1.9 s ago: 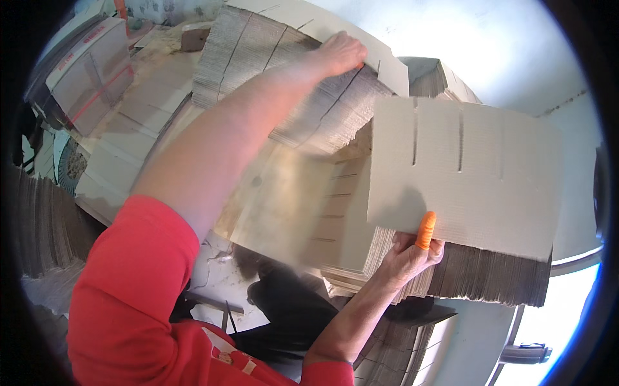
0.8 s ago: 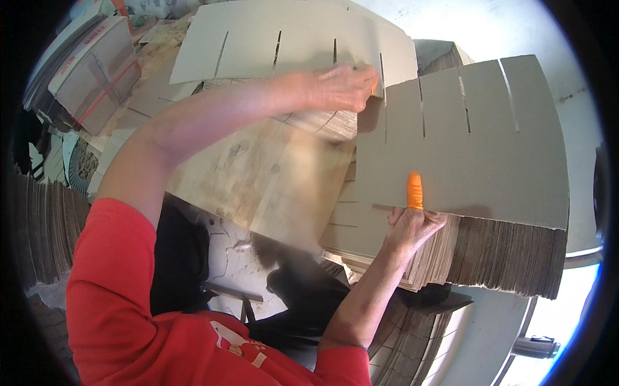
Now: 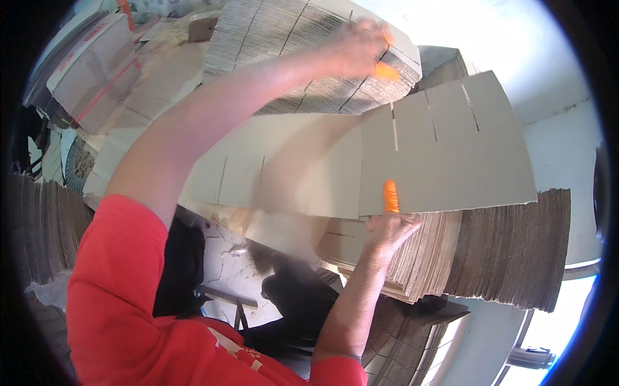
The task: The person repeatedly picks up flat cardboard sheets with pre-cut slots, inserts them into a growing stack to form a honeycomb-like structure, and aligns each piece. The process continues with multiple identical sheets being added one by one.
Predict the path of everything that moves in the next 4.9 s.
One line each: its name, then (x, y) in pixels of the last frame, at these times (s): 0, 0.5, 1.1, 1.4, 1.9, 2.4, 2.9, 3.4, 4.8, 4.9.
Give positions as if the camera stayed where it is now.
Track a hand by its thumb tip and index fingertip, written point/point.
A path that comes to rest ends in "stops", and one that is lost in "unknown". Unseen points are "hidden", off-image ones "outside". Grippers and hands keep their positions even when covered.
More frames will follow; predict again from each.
short slotted cardboard sheet: (445, 150) (442, 139) (447, 138) (449, 134) (451, 139) (426, 135) (427, 138) (428, 139) (407, 138) (405, 135)
long slotted cardboard sheet: (276, 166) (278, 163) (283, 164) (283, 163) (273, 195) (285, 203) hidden hidden hidden hidden
long slotted cardboard sheet: (353, 12) (363, 27) (304, 42) (307, 52) (280, 93) (285, 158) (291, 158) (287, 159) hidden hidden
long slotted cardboard sheet: hidden hidden hidden hidden (376, 30) (376, 30) (375, 36) (319, 44) (281, 160) (279, 160)
left hand: (393, 78)/(389, 42) (359, 45)/(359, 36) (349, 78)/(353, 74) (349, 95)/(357, 91) (337, 166)/(342, 160) (366, 48)/(364, 26) (363, 39)/(361, 33) (358, 81)/(365, 77) (353, 28)/(350, 23) (356, 29)/(352, 25)
right hand: (395, 196)/(396, 179) (389, 194)/(384, 178) (382, 198)/(385, 177) (382, 191)/(388, 179) (405, 200)/(397, 201) (392, 205)/(381, 188) (394, 209)/(382, 189) (393, 205)/(384, 186) (389, 211)/(383, 186) (389, 211)/(383, 187)

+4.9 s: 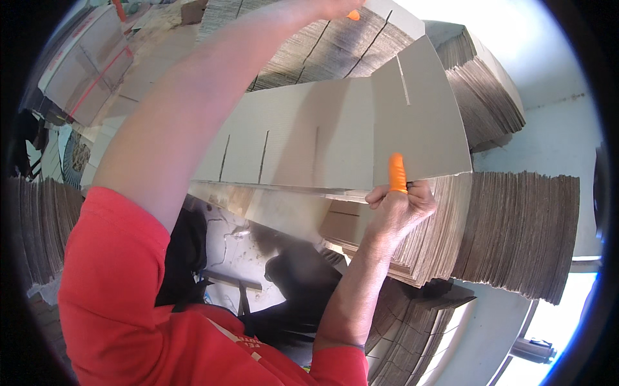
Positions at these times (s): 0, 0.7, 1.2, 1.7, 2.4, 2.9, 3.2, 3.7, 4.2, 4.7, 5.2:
short slotted cardboard sheet: (417, 117) (419, 119) (426, 121) (431, 116) (331, 186) (308, 202) (264, 276) stops
long slotted cardboard sheet: hidden hidden hidden hidden (239, 176) (227, 197) (220, 203) (220, 203) (220, 203) (200, 193) (191, 196)
long slotted cardboard sheet: hidden hidden hidden hidden (288, 144) (259, 145) (267, 146) (265, 154) (238, 150) (212, 142) (212, 142)
long slotted cardboard sheet: (285, 135) (291, 135) (292, 135) (274, 164) (298, 123) (260, 121) (264, 133) stops
long slotted cardboard sheet: (387, 10) (388, 14) (317, 27) (291, 62) (294, 105) (244, 107) (176, 107) stops
short slotted cardboard sheet: (345, 222) (345, 222) (345, 222) (345, 222) (345, 222) (345, 222) (345, 222) (383, 201) (454, 240) (182, 263) (171, 237)
left hand: (366, 9)/(362, 5) outside (370, 49)/(387, 42) (358, 130)/(384, 121) (249, 138)/(259, 114) (232, 176)/(236, 166) (233, 124)/(229, 118) (227, 138)/(230, 125) (253, 190)/(259, 163) (253, 190)/(258, 186) (253, 194)/(256, 191)
right hand: (400, 193)/(394, 167) (399, 192)/(394, 166) (401, 188)/(398, 165) (393, 162)/(441, 150) (363, 111)/(374, 98) (334, 249)/(345, 219) (399, 224)/(417, 217) (412, 212)/(420, 213) (490, 232)/(512, 222) (423, 213)/(445, 179) (402, 201)/(425, 161)

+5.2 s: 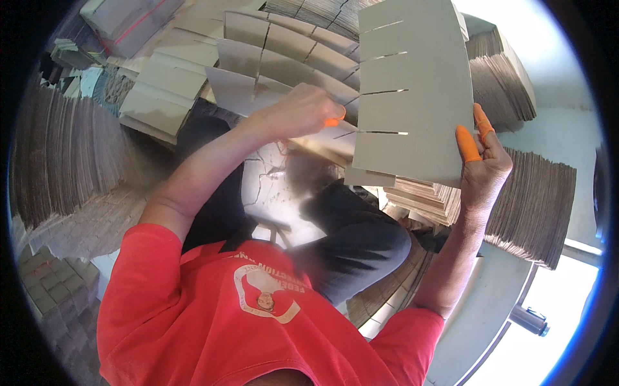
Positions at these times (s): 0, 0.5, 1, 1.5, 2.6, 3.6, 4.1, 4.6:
long slotted cardboard sheet: (276, 114) (286, 112) (286, 112) (286, 112) (270, 100) (272, 98) (265, 104) (277, 93)
long slotted cardboard sheet: (290, 43) (274, 36) (290, 44) stops
long slotted cardboard sheet: (305, 26) (305, 26) (287, 14) (284, 15) (292, 16) stops
short slotted cardboard sheet: (413, 92) (388, 85) (384, 82) (362, 87) (366, 88) (366, 96) (362, 99) (377, 88)
left hand: (325, 120)/(329, 117) (348, 67)/(347, 62) (338, 33)/(337, 33) (338, 33)/(339, 31) (323, 118)/(325, 117) (325, 117)/(327, 118) (320, 117)/(323, 117) (335, 107)/(334, 106)
right hand: (459, 130)/(474, 105) (447, 139)/(462, 116) (443, 140)/(458, 114) (408, 126)/(414, 122) (393, 108)/(395, 94) (388, 121)/(389, 90) (376, 121)/(383, 94) (358, 140)/(363, 144)

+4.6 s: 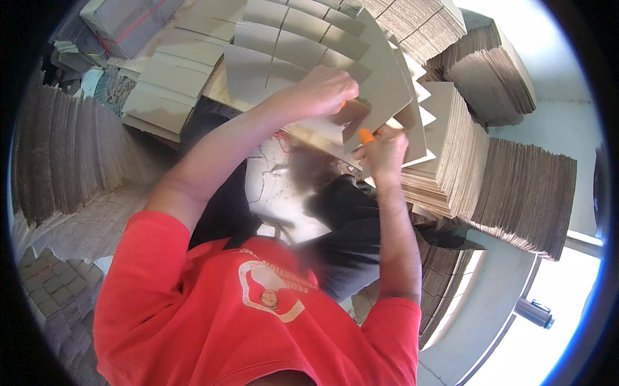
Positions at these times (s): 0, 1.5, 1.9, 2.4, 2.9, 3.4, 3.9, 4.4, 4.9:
short slotted cardboard sheet: (411, 116) (400, 126) (405, 111) (345, 165) stops
long slotted cardboard sheet: (280, 89) (292, 108) (307, 110) (323, 114) (323, 114) (323, 114) (263, 101) (256, 97) (262, 98)
long slotted cardboard sheet: (295, 53) (295, 53) (311, 67) (315, 67) (277, 51) stops
long slotted cardboard sheet: (302, 27) (302, 27) (320, 43) (283, 24) stops
long slotted cardboard sheet: (309, 8) (309, 8) (335, 21) (274, 1) stops
short slotted cardboard sheet: (379, 82) (355, 108) (359, 98) (360, 102) (354, 98) (337, 148) stops
short slotted cardboard sheet: (433, 121) (433, 121) (433, 121) (433, 121) (436, 127) (500, 113) (360, 39) (344, 42) (346, 38)
left hand: (337, 102)/(337, 101) (349, 127)/(370, 91) (314, 107)/(312, 102) (332, 102)/(337, 89) (369, 138)/(366, 128) (389, 152)/(406, 124) (298, 94)/(301, 83) (300, 90)/(298, 86) (305, 90)/(299, 87)
right hand: (361, 134)/(366, 138) (407, 139)/(409, 144) (399, 122)/(399, 125) (439, 140)/(448, 141) (441, 157)/(450, 156) (508, 160)/(524, 153) (439, 99)/(455, 74) (421, 87)/(437, 61) (422, 80)/(440, 57)

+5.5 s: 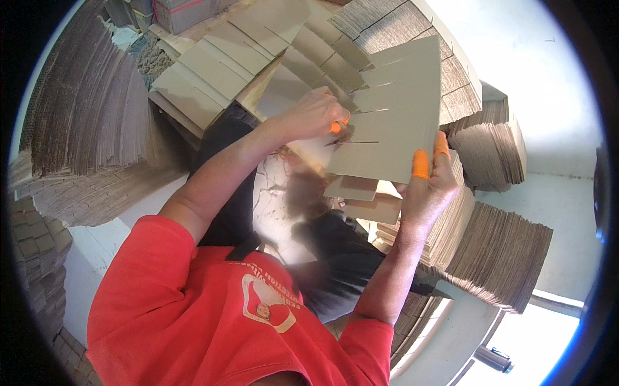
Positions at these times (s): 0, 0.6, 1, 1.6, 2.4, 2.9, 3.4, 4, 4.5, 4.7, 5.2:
long slotted cardboard sheet: (302, 125) (300, 122) (304, 120) (333, 145) (311, 131) (291, 124) (286, 125) (279, 121) stops
short slotted cardboard sheet: (392, 114) (376, 108) (356, 125) (312, 149) stops
short slotted cardboard sheet: (432, 184) (432, 184) (432, 184) (425, 185) (493, 149) (388, 77) (366, 74) (353, 64) (348, 65) (338, 66) (330, 72)
left hand: (336, 128)/(333, 123) (334, 125)/(336, 123) (332, 128)/(335, 124) (333, 124)/(336, 119) (300, 100)/(312, 78) (307, 100)/(309, 96) (310, 99)/(312, 95) stops
right hand: (424, 151)/(438, 133) (378, 141)/(399, 115) (352, 156)/(376, 132) (434, 205)/(439, 209) (505, 184)/(518, 180) (438, 98)/(453, 80) (416, 86)/(433, 67) (396, 81)/(415, 62) (386, 86)/(398, 64) (372, 77)/(379, 58) (353, 78)/(356, 57)

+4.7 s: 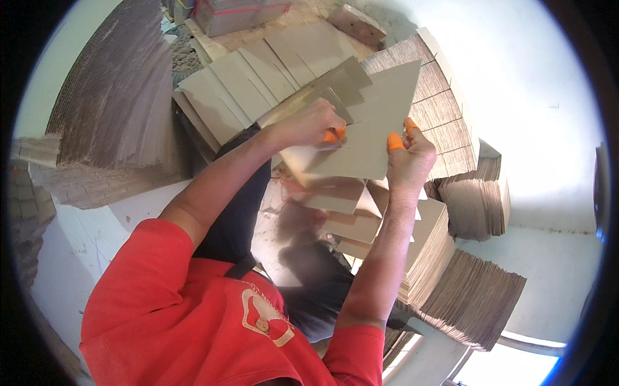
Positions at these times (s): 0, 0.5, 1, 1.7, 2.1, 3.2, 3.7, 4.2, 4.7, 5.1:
short slotted cardboard sheet: (358, 248) (358, 248) (358, 248) (402, 229) (383, 249) hidden hidden hidden hidden hidden
long slotted cardboard sheet: (302, 156) (298, 157) (308, 158) (338, 180) (364, 202) hidden hidden hidden hidden hidden
short slotted cardboard sheet: (355, 224) (355, 224) (355, 224) (380, 208) hidden hidden hidden hidden hidden hidden
short slotted cardboard sheet: (336, 195) (336, 195) (336, 195) (385, 198) hidden hidden hidden hidden hidden hidden
short slotted cardboard sheet: (372, 124) (362, 125) (348, 132) (346, 148) hidden hidden hidden hidden hidden hidden
short slotted cardboard sheet: (427, 227) (427, 227) (427, 227) (427, 227) (427, 227) (403, 229) (463, 245) (480, 237) (481, 239) (478, 232)
left hand: (333, 141)/(334, 138) (333, 139)/(335, 137) (331, 137)/(340, 132) (330, 139)/(363, 139) (364, 156)/(374, 158) (303, 67)/(309, 59) (282, 97)/(290, 76) (287, 110)/(295, 88) (274, 117)/(285, 99) (419, 113)/(438, 106)
right hand: (394, 135)/(404, 118) (376, 130)/(382, 111) (374, 142)/(375, 137) (385, 253)/(388, 239) (377, 281)/(379, 271) (413, 253)/(422, 252) (447, 277)/(451, 275) (470, 270)/(473, 266) (470, 269)/(476, 267) (466, 254)/(466, 251)

